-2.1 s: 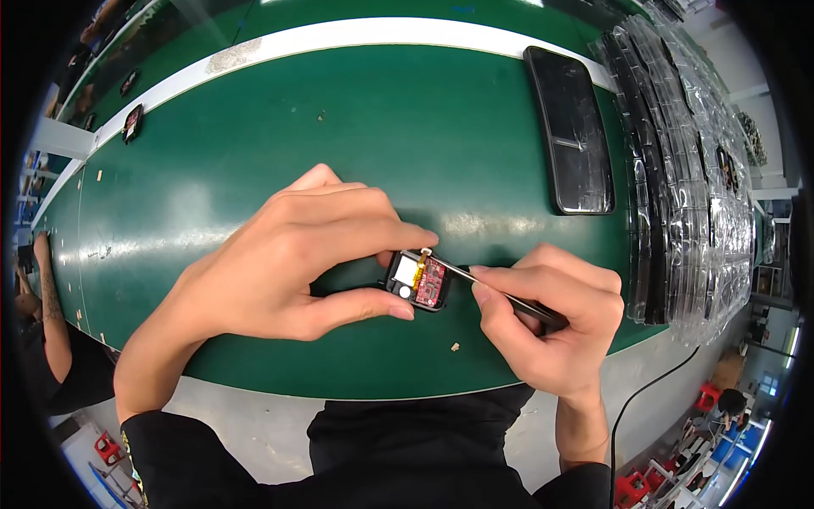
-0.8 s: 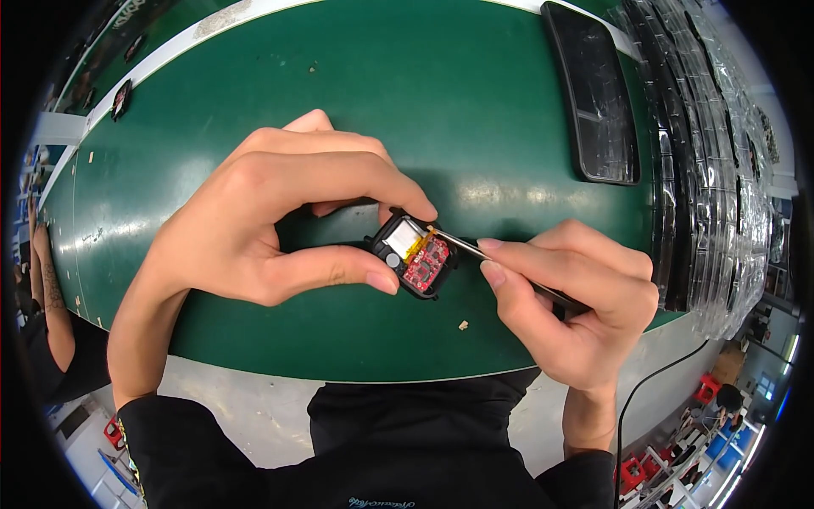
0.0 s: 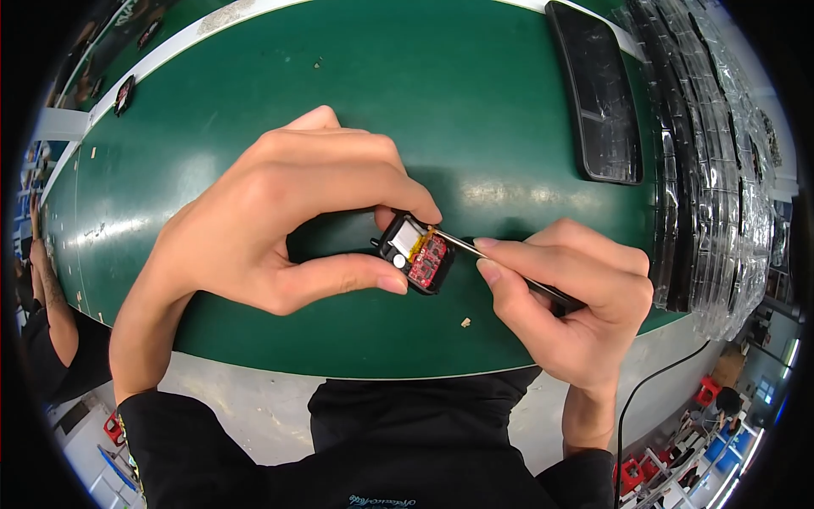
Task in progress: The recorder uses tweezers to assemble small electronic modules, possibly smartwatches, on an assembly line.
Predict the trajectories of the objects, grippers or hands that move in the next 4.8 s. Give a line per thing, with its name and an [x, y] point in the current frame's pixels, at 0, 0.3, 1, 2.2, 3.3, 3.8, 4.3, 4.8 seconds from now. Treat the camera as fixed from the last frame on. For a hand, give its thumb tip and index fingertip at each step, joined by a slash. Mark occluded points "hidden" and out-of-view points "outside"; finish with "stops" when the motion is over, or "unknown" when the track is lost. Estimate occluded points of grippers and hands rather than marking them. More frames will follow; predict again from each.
metal tweezers: [506, 268] [500, 266] [501, 269] [495, 182] [535, 214] [548, 214] [510, 232] [494, 241]
black smartwatch module with red circuit board: [416, 253] [413, 253] [406, 249] [779, 192] [760, 171] stops
black smartwatch module with red circuit board: hidden hidden hidden hidden [290, 10] [359, 184] [411, 210] [413, 221]
left hand: [388, 301]/[416, 217] [386, 299]/[414, 216] [375, 287]/[408, 214] [768, 203]/[772, 168] [290, 27]/outside [345, 249]/[391, 152] [380, 266]/[411, 182] [374, 275]/[406, 185]
right hand: [495, 260]/[488, 242] [491, 257]/[483, 242] [493, 265]/[488, 250] [501, 191]/[489, 183] [529, 209]/[532, 190] [537, 207]/[543, 189] [512, 238]/[504, 221] [482, 237]/[479, 223]

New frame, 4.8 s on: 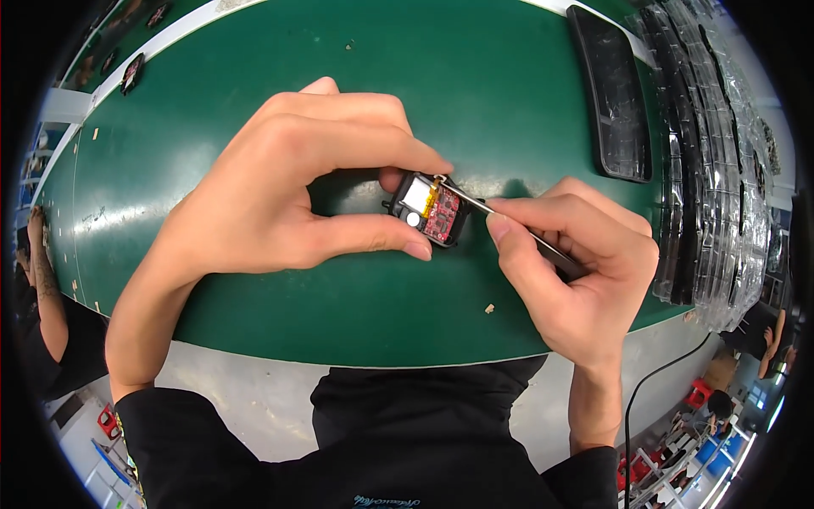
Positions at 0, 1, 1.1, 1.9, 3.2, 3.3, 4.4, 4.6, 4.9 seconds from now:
metal tweezers: [515, 229] [511, 238] [510, 238] [503, 243] [521, 198] [522, 199] [563, 201] [546, 220] [526, 238]
black smartwatch module with red circuit board: [429, 210] [412, 212] [412, 212] [406, 216] [741, 149] stops
black smartwatch module with red circuit board: [156, 15] [156, 15] [156, 15] [156, 15] [156, 15] [156, 15] [436, 145] [446, 168] [441, 199]
left hand: [394, 260]/[431, 171] [379, 277]/[414, 175] [379, 278]/[415, 176] [381, 267]/[411, 189] [643, 8]/outside outside [405, 194]/[436, 105] [412, 219]/[449, 135] [412, 248]/[453, 168]
right hand: [502, 225]/[501, 211] [505, 238]/[493, 210] [505, 239]/[494, 210] [496, 238]/[490, 216] [510, 192]/[507, 172] [517, 194]/[515, 175] [553, 190]/[559, 171] [536, 213]/[541, 192] [507, 228]/[512, 217]

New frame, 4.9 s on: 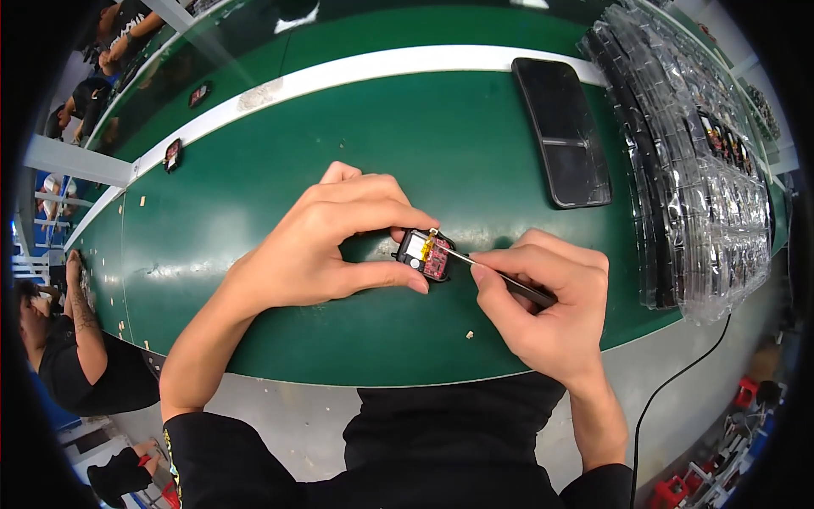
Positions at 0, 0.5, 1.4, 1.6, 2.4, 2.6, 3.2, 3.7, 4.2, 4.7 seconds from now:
metal tweezers: [497, 276] [495, 271] [488, 275] [488, 275] [489, 277] [488, 280] [509, 255] [487, 234] [470, 236] [482, 249]
black smartwatch module with red circuit board: [425, 255] [426, 249] [414, 261] [415, 263] [415, 265] [416, 267] [414, 259] [750, 170] [689, 47] [714, 98]
black smartwatch module with red circuit board: [200, 94] [200, 94] [200, 94] [200, 94] [200, 94] [200, 94] [200, 94] [200, 94] [200, 94] [299, 49]
left hand: [411, 294]/[433, 229] [409, 302]/[425, 226] [394, 303]/[419, 236] [396, 303]/[419, 242] [395, 302]/[415, 245] [398, 304]/[416, 247] [402, 289]/[417, 234] [692, 181]/[704, 120] [670, 42]/[679, 33] [309, 61]/[308, 43]
right hand: [482, 270]/[483, 261] [485, 273]/[483, 254] [478, 271]/[474, 260] [478, 274]/[472, 260] [479, 278]/[476, 263] [478, 281]/[473, 268] [493, 250]/[493, 231] [480, 231]/[478, 214] [467, 233]/[465, 217] [477, 248]/[475, 231]

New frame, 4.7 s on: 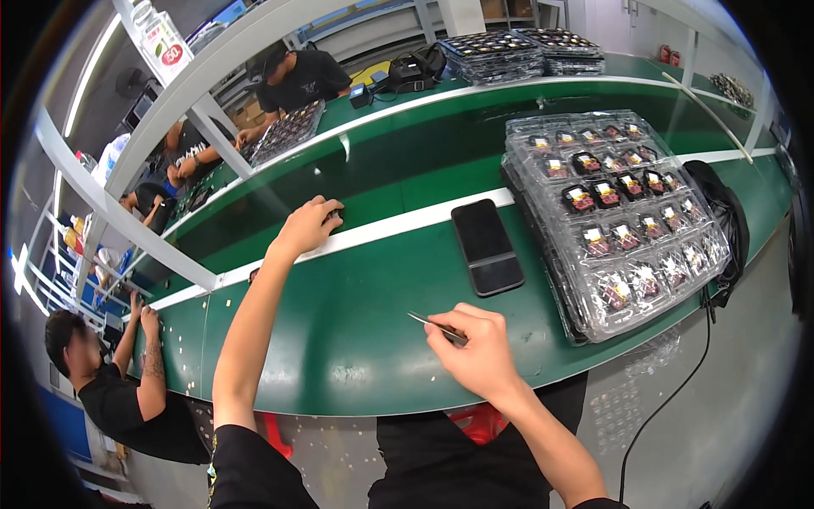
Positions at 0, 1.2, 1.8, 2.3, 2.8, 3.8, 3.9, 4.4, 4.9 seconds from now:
metal tweezers: [438, 328] [450, 337] [445, 340] [439, 338] [441, 341] [441, 346] [443, 347] [448, 331] [434, 327]
black smartwatch module with red circuit board: [333, 214] [396, 332] [399, 334] [401, 332] [395, 337] [398, 341] [397, 341] [398, 338] [377, 283]
left hand: [340, 222]/[339, 208] [399, 357]/[411, 320] [395, 366]/[405, 321] [399, 363]/[403, 322] [390, 368]/[401, 326] [394, 365]/[402, 332] [393, 366]/[402, 332] [395, 360]/[404, 325] [380, 303]/[373, 272]
right hand: [433, 327]/[433, 319] [447, 335]/[444, 328] [442, 341]/[434, 331] [443, 340]/[431, 326] [440, 344]/[431, 333] [439, 347]/[432, 338] [440, 347]/[433, 338] [444, 332]/[440, 323] [428, 324]/[429, 318]

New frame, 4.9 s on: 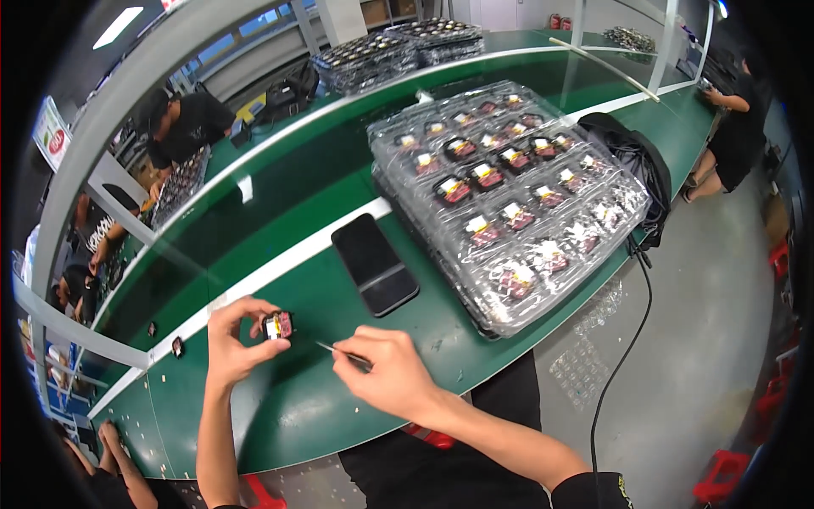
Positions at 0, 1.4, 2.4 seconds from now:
metal tweezers: [345, 355] [356, 357] [372, 374]
black smartwatch module with red circuit board: [276, 326] [421, 164] hidden
black smartwatch module with red circuit board: [153, 328] [161, 316] [319, 384]
left hand: [288, 344]/[274, 314] [174, 313]/[171, 303] [334, 406]/[328, 366]
right hand: [338, 353]/[337, 347] [351, 355]/[349, 348] [368, 374]/[361, 367]

